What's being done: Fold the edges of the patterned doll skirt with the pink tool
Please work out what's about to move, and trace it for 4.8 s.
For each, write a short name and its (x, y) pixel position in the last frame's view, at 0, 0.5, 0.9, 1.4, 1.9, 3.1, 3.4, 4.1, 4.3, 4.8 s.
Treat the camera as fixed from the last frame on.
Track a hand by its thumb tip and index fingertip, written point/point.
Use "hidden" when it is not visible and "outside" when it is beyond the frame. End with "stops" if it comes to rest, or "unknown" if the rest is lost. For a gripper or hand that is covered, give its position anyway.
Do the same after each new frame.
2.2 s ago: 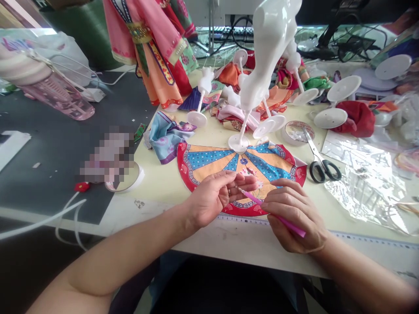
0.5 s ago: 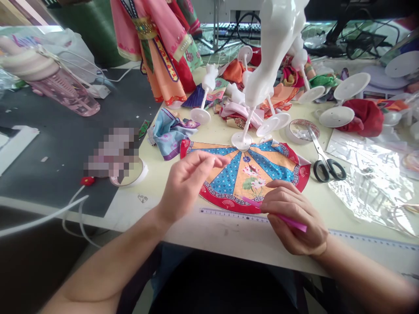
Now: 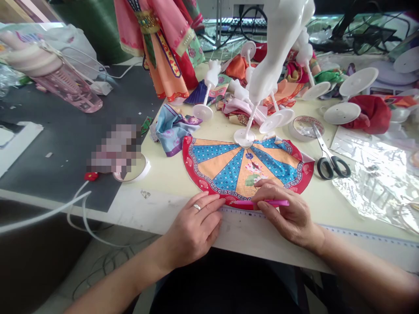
pink pen-shaped tool: (261, 203) (257, 202) (256, 202) (255, 203) (267, 198) (275, 197) (276, 198) (270, 215) (268, 219) (267, 219)
left hand: (219, 221)/(225, 218) (222, 221)/(227, 216) (221, 222)/(227, 216) (222, 226)/(230, 221) (221, 225)/(229, 221) (224, 200)/(231, 206) (223, 200)/(231, 206) (221, 200)/(226, 206) stops
right hand: (261, 202)/(255, 204) (258, 202)/(252, 204) (257, 201)/(251, 203) (256, 201)/(250, 203) (263, 196)/(256, 198) (270, 199)/(264, 195) (271, 200)/(264, 196) (272, 218)/(262, 215) (269, 226)/(259, 221) (268, 225)/(258, 221)

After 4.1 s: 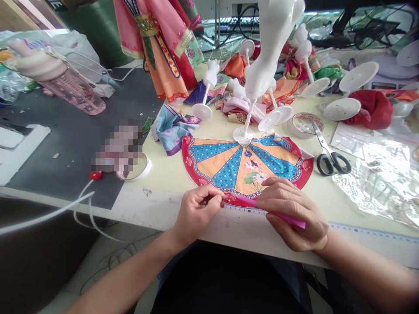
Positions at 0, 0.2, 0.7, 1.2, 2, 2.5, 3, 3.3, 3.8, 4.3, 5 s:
left hand: (219, 196)/(225, 202) (221, 196)/(225, 203) (222, 197)/(226, 204) (224, 197)/(227, 205) (225, 198)/(228, 206) (224, 197)/(228, 205) (226, 199)/(228, 207) (226, 198)/(229, 207) (226, 199)/(229, 206) (227, 199)/(229, 208) (206, 208)/(214, 206)
right hand: (268, 213)/(258, 209) (266, 220)/(255, 215) (265, 219)/(254, 215) (267, 220)/(255, 215) (265, 218)/(254, 214) (266, 219)/(255, 217) (266, 217)/(254, 214) (265, 215)/(255, 212) (267, 220)/(255, 218) (265, 219)/(253, 216) (259, 215)/(250, 214)

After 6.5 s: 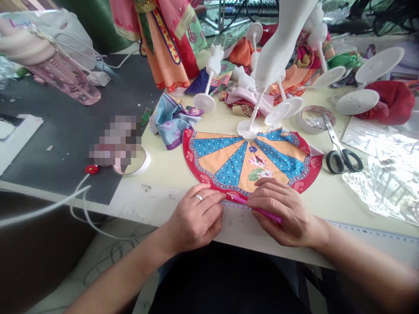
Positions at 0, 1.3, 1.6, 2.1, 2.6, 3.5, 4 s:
pink pen-shaped tool: (254, 207) (264, 207) (272, 211) (266, 219) stops
left hand: (220, 212)/(226, 212) (220, 204)/(228, 201) (222, 200)/(231, 195) (224, 200)/(232, 196) stops
right hand: (256, 212)/(247, 209) (267, 208)/(257, 207) (272, 215)/(263, 212) (267, 224)/(257, 222) stops

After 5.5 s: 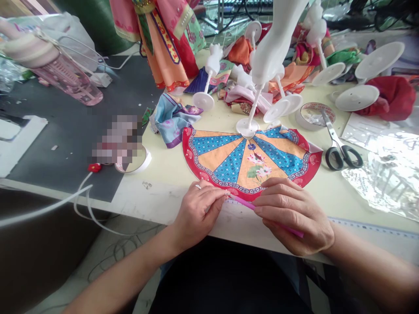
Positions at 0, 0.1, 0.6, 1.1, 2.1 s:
left hand: (225, 198)/(231, 194) (225, 197)/(231, 194) (225, 199)/(231, 196) (232, 216)/(235, 212) (237, 219)/(240, 213)

